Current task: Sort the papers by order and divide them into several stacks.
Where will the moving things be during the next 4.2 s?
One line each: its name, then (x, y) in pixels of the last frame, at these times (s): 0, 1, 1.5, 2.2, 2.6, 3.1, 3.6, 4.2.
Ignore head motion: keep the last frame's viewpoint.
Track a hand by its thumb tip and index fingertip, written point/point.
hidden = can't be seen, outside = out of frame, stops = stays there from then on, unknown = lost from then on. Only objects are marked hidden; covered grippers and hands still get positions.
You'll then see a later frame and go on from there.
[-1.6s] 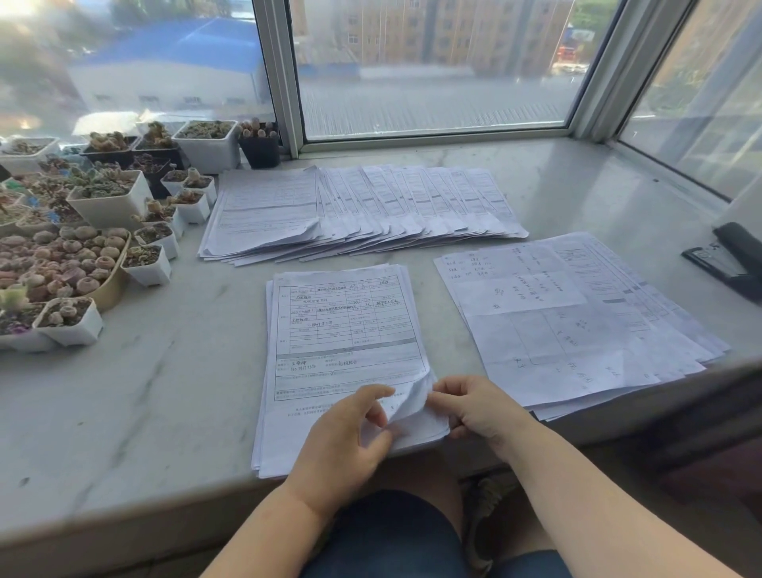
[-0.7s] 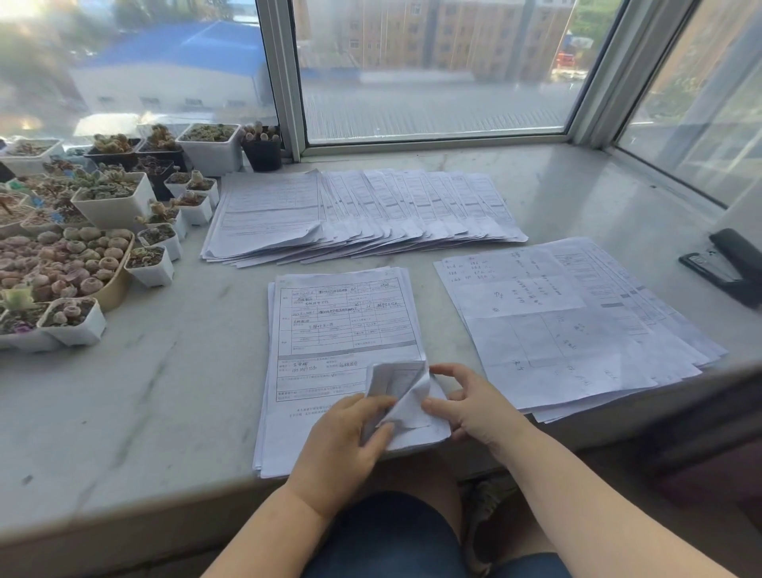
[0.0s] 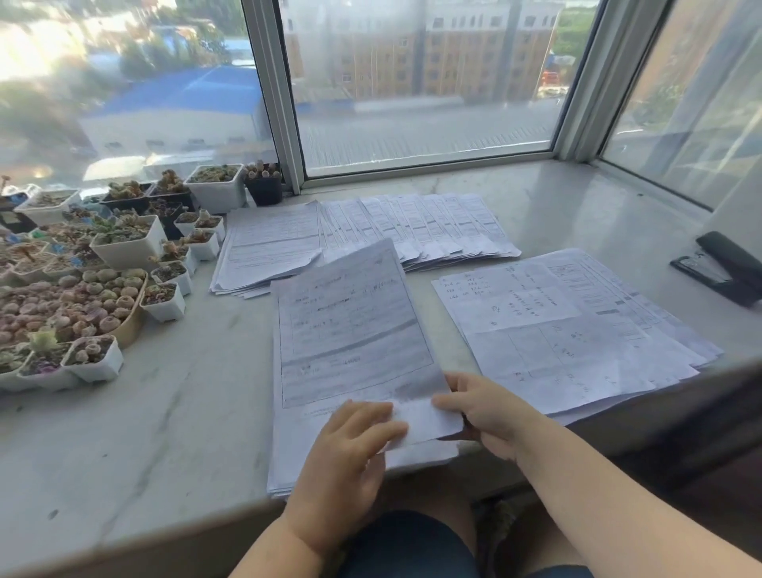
printed form sheets: (355, 346) (506, 125) (420, 168) (420, 175) (405, 171) (413, 181) (412, 176) (430, 161)
left hand: (381, 451)/(405, 429) (395, 245)/(389, 232) (402, 262)/(399, 251) (374, 249)/(389, 232) (387, 247)/(389, 253) (392, 254)/(404, 252) (408, 260)/(398, 239) (360, 249)/(346, 228)
right hand: (429, 399)/(409, 387) (502, 185)/(503, 176) (433, 216)/(429, 211) (434, 220)/(431, 215) (424, 221)/(419, 215) (426, 225)/(422, 219) (425, 221)/(421, 215) (440, 211)/(437, 205)

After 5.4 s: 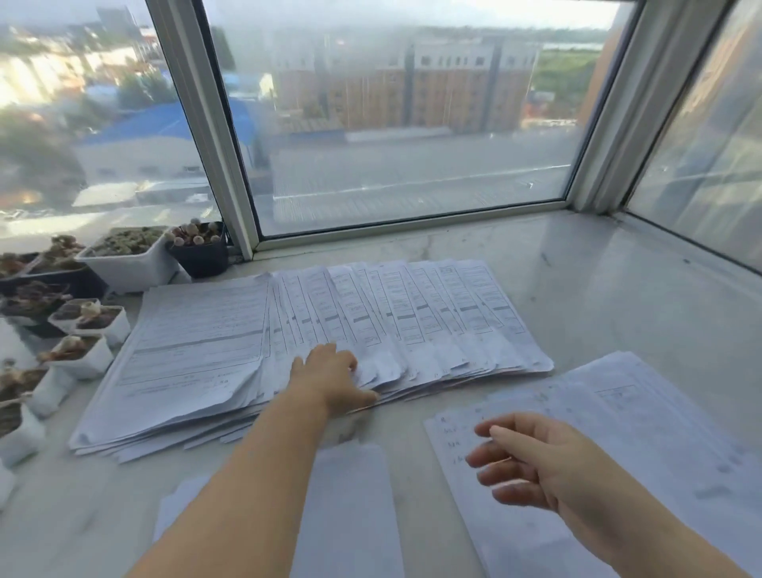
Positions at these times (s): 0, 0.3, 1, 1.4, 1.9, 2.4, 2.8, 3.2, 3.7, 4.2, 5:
blank-faced white paper sheets: (321, 536) (321, 536) outside outside outside outside outside outside outside outside outside
left hand: (373, 390)/(360, 365) (360, 517)/(374, 487) outside outside outside outside outside outside outside outside outside
right hand: (489, 437)/(476, 441) outside outside outside outside outside outside outside outside outside outside

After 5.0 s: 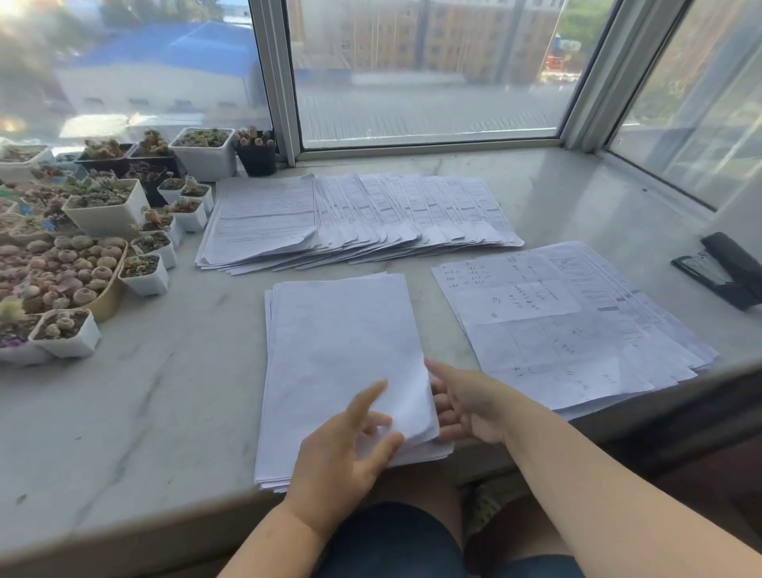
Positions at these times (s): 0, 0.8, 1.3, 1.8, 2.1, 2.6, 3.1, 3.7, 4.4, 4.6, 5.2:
blank-faced white paper sheets: (345, 361) (636, 155) (579, 187) (525, 191) (509, 216) (527, 226) hidden hidden hidden hidden hidden
bundle of printed table forms: hidden (358, 311) (358, 311) (358, 311) (358, 311) (358, 311) (358, 311) (358, 311) (350, 364) stops
left hand: (399, 434)/(393, 385) (490, 250)/(486, 211) (483, 240)/(464, 231) (470, 241)/(469, 210) (468, 221)/(468, 193) (497, 234)/(480, 231) (414, 345)/(420, 333) (414, 458)/(413, 451) (415, 449)/(408, 435) (418, 461)/(408, 434) (367, 424)/(379, 369)
right hand: (415, 369)/(406, 402) (657, 208)/(654, 198) (626, 199)/(616, 198) (552, 217)/(548, 215) (549, 220)/(541, 218) (544, 201)/(540, 201) (454, 379)/(455, 385) (449, 434)/(448, 425) (438, 428)/(436, 409) (438, 430)/(437, 413) (443, 440)/(439, 421)

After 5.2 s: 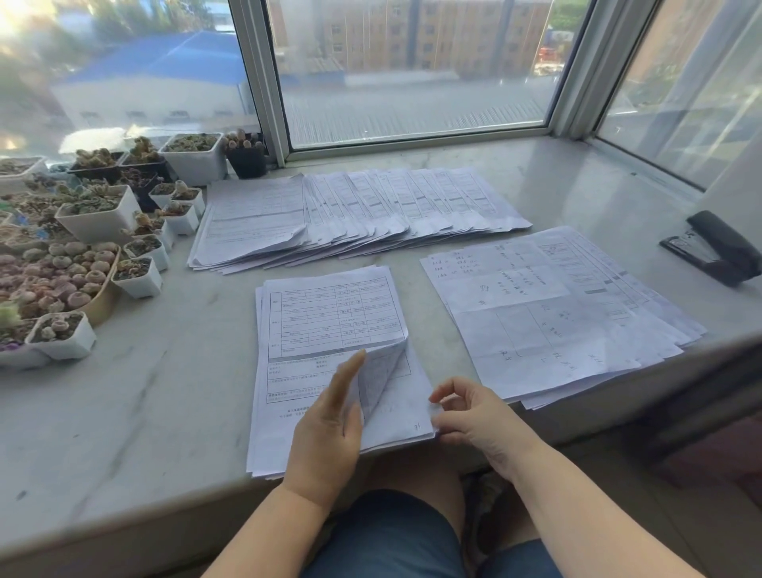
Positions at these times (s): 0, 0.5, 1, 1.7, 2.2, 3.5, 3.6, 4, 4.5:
left hand: (356, 410)/(364, 355) (384, 425)/(387, 418) (369, 411)/(373, 420) (366, 396)/(352, 433) (372, 413)/(369, 424) (379, 404)/(375, 427) (372, 417)/(378, 398) (344, 447)/(369, 399) (344, 443)/(375, 385)
right hand: (432, 424)/(427, 405) (413, 400)/(415, 401) (410, 377)/(407, 388) (415, 383)/(421, 402) (422, 399)/(412, 387) (409, 345)/(402, 389) (389, 368)/(393, 391) (510, 308)/(500, 297) (396, 396)/(380, 391)

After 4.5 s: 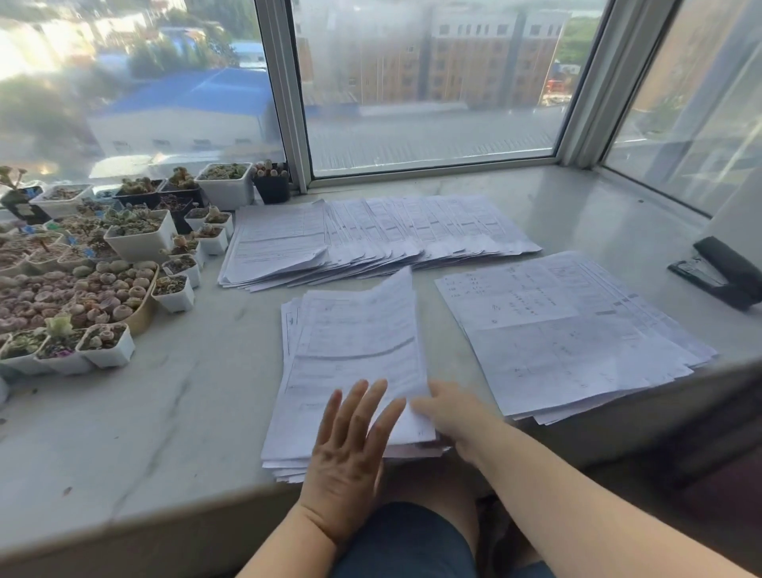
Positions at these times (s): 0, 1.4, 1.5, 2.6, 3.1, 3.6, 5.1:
bundle of printed table forms: (351, 364) (333, 363) (333, 362) (377, 318) (368, 351) (472, 304) (710, 275)
left hand: (365, 450)/(395, 395) (371, 469)/(382, 399) (373, 470)/(382, 401) (333, 371)/(297, 328) unknown
right hand: (413, 408)/(398, 403) (390, 414)/(404, 419) (388, 410)/(403, 418) (429, 367)/(423, 354) (429, 349)/(421, 346) (553, 360)/(528, 349) (719, 341)/(721, 324)

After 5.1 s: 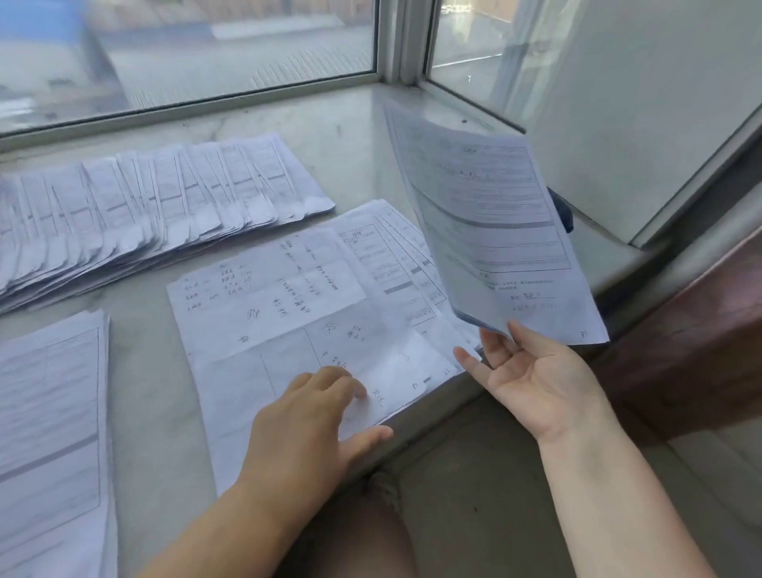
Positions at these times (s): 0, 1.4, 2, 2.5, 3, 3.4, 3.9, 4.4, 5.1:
bundle of printed table forms: (488, 226) (439, 225) (484, 217) (383, 353) (417, 354) (421, 373) (418, 361) (438, 365) (431, 379)
left hand: (395, 429)/(366, 400) (364, 426)/(366, 406) (301, 395)/(318, 414) (305, 406)/(319, 345) (367, 401)/(372, 345) (392, 424)/(378, 405) (374, 368)/(365, 385) (414, 414)/(400, 391) (385, 414)/(393, 361)
right hand: (502, 317)/(505, 291) (465, 311)/(467, 288) (498, 308)/(503, 297) (372, 408)/(365, 391) (434, 352)/(439, 364) (418, 352)/(448, 369) (428, 373)/(419, 384) (419, 361)/(432, 398) (413, 404)/(405, 406)

